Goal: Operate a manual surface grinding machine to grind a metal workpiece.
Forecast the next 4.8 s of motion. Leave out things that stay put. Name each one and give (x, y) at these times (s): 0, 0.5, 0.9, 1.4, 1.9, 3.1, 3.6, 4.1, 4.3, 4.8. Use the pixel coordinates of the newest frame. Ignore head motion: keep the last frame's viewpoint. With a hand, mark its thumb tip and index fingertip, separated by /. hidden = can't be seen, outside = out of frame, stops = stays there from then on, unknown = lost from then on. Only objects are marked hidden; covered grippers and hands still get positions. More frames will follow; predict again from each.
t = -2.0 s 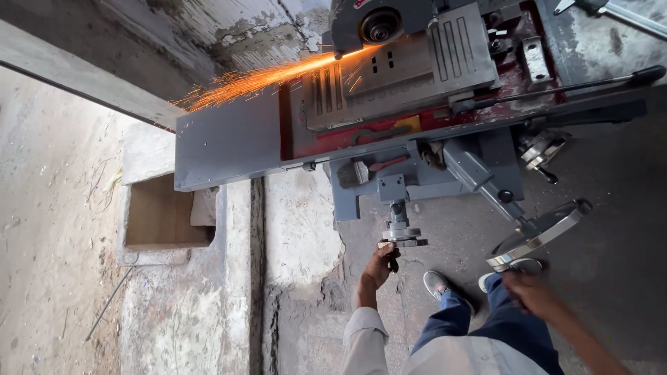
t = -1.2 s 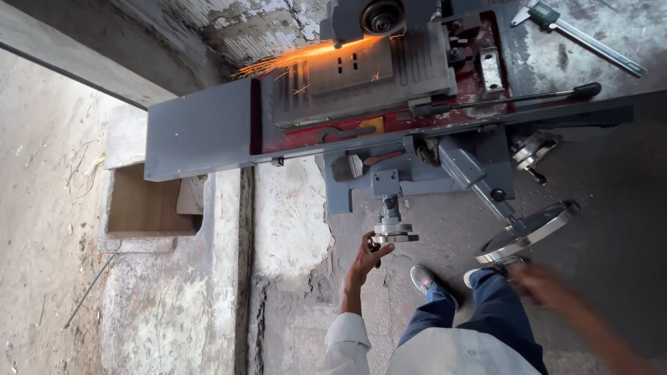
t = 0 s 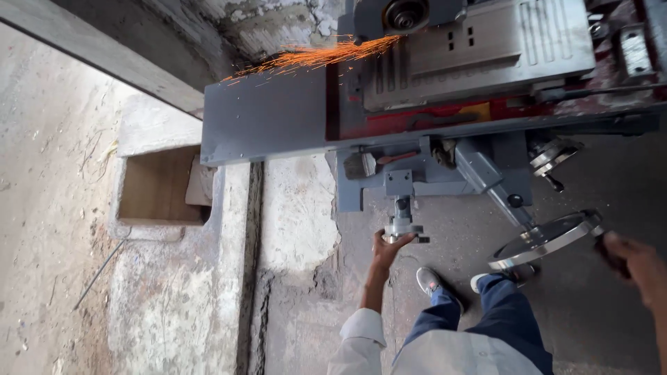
left hand: (412, 237)/(383, 229) (419, 237)/(380, 231) (380, 251)/(384, 239) (407, 235)/(408, 253) (408, 236)/(407, 247) (419, 232)/(418, 234) (420, 233)/(418, 236) (425, 233)/(423, 234) (436, 236)/(428, 237) (435, 230)/(410, 230)
right hand: (608, 235)/(600, 252) (530, 254)/(538, 255) (509, 280)/(509, 296) (524, 283)/(523, 297) (587, 238)/(593, 242) (587, 254)/(576, 270) (589, 240)/(587, 257) (598, 243)/(593, 260) (507, 275)/(508, 290) (550, 244)/(556, 228)

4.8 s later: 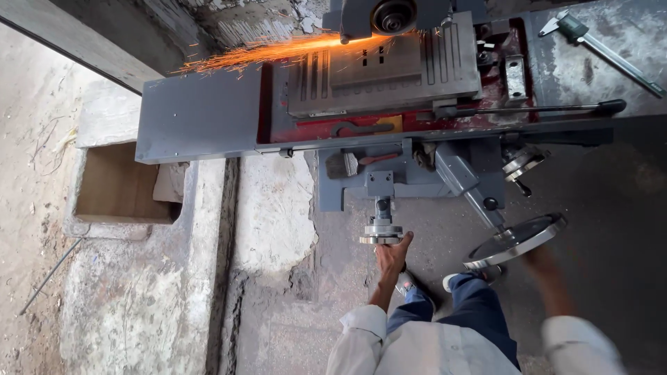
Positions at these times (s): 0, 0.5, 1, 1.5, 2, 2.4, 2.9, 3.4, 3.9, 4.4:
left hand: (411, 232)/(387, 231) (400, 244)/(397, 238) (406, 246)/(398, 236) (402, 249)/(396, 240) (400, 250)/(397, 244) (394, 246)/(375, 235) (372, 255)/(368, 243) (362, 228)/(367, 241) (363, 228)/(370, 235) (366, 233)/(379, 236)
right hand: (518, 247)/(524, 231) (528, 240)/(536, 235) (571, 233)/(568, 257) (537, 240)/(544, 243) (533, 249)/(531, 247) (466, 279)/(470, 296) (493, 257)/(492, 249) (509, 253)/(519, 240) (576, 232)/(572, 250) (542, 234)/(548, 239)

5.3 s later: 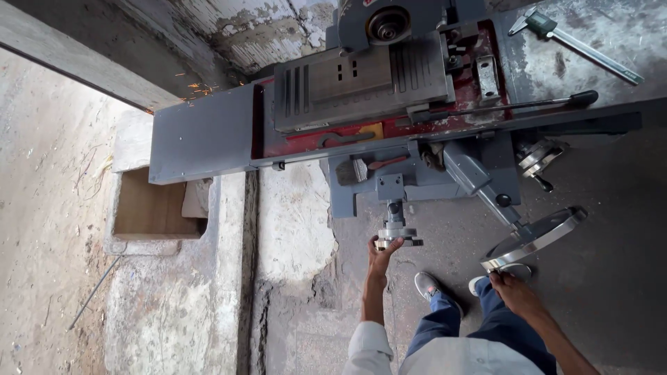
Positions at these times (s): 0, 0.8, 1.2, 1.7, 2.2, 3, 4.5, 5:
left hand: (401, 242)/(376, 236) (398, 241)/(373, 236) (396, 239)/(372, 231) (408, 241)/(362, 237) (365, 235)/(360, 241) (401, 236)/(396, 249) (404, 234)/(404, 235) (410, 235)/(409, 237)
right hand: (491, 274)/(501, 293) (585, 237)/(581, 256) (514, 269)/(513, 295) (518, 274)/(511, 284) (552, 260)/(547, 270) (495, 272)/(497, 288) (559, 248)/(552, 260) (572, 242)/(568, 254)

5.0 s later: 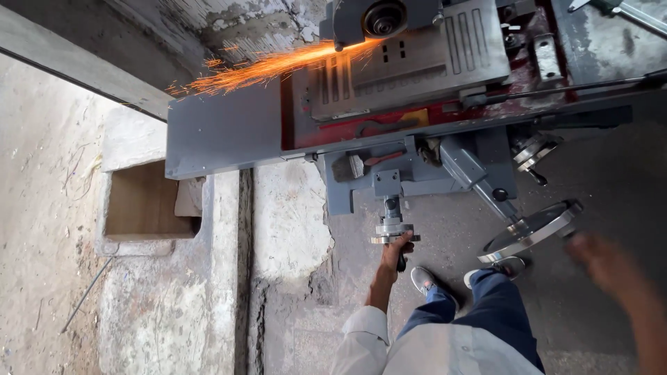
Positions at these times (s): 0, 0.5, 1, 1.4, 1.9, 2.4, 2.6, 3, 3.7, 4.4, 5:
left hand: (410, 232)/(409, 234) (411, 234)/(408, 233) (421, 232)/(401, 232) (421, 233)/(401, 234) (410, 244)/(404, 235) (419, 242)/(411, 235) (416, 243)/(412, 238) (421, 246)/(415, 237) (413, 242)/(407, 231) (376, 232)/(380, 241) (369, 237)/(375, 239)
right hand: (570, 238)/(565, 249) (582, 237)/(580, 251) (569, 234)/(570, 245) (502, 269)/(503, 286) (502, 265)/(503, 287) (526, 269)/(521, 274) (518, 243)/(525, 238) (500, 272)/(502, 292) (493, 268)/(501, 287) (578, 240)/(571, 259) (578, 237)/(571, 256)

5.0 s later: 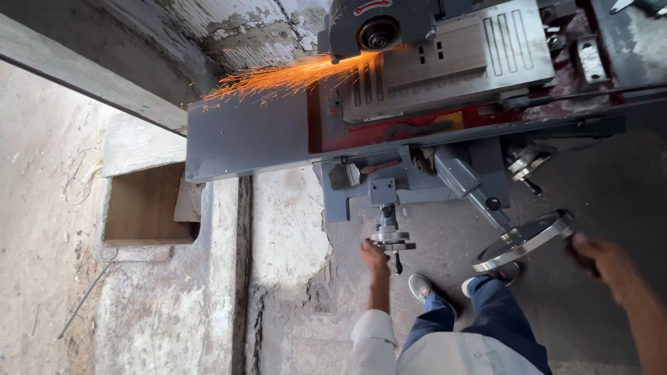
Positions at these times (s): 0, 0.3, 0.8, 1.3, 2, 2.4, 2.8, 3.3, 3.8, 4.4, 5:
small chrome handwheel: (391, 246) (395, 244) (397, 243) (394, 243) (397, 238) (397, 238) (395, 240) (399, 240) stops
large chrome-rimmed handwheel: (523, 241) (528, 237) (530, 234) (528, 233) (528, 228) stops
left hand: (369, 239)/(376, 241) (370, 236)/(380, 239) (375, 237)/(383, 246) (373, 235)/(377, 242) (384, 237)/(377, 231) (380, 238)/(384, 232) (388, 240)/(381, 233) (408, 238)/(375, 234) (402, 237)/(382, 231) (421, 235)/(382, 232) (382, 231)/(378, 249)
right hand: (575, 236)/(569, 254) (535, 267)/(527, 281) (569, 248)/(562, 263) (570, 247)/(562, 258) (544, 226)/(551, 221) (586, 216)/(589, 229) (533, 259)/(529, 280) (508, 271)/(504, 282) (524, 267)/(519, 279) (500, 265)/(504, 283) (516, 253)/(521, 259)

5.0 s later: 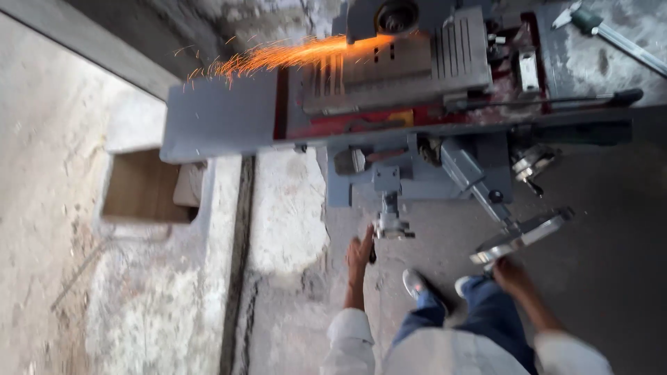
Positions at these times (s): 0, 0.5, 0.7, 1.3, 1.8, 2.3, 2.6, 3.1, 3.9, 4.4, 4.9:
left hand: (372, 227)/(367, 245) (379, 227)/(387, 236) (386, 230)/(387, 239) (402, 231)/(397, 241) (389, 229)/(404, 239) (412, 234)/(407, 239) (412, 233)/(407, 236) (399, 238)/(403, 235) (414, 242)/(402, 228) (415, 246)/(407, 234) (419, 246)/(410, 234)
right hand: (503, 260)/(507, 266) (485, 280)/(487, 259) (531, 258)/(524, 281) (502, 253)/(508, 259) (494, 261)/(496, 273) (481, 272)/(480, 287) (572, 244)/(563, 254) (570, 250)/(567, 265) (573, 238)/(566, 250) (580, 232)/(582, 245) (581, 227)/(579, 237)

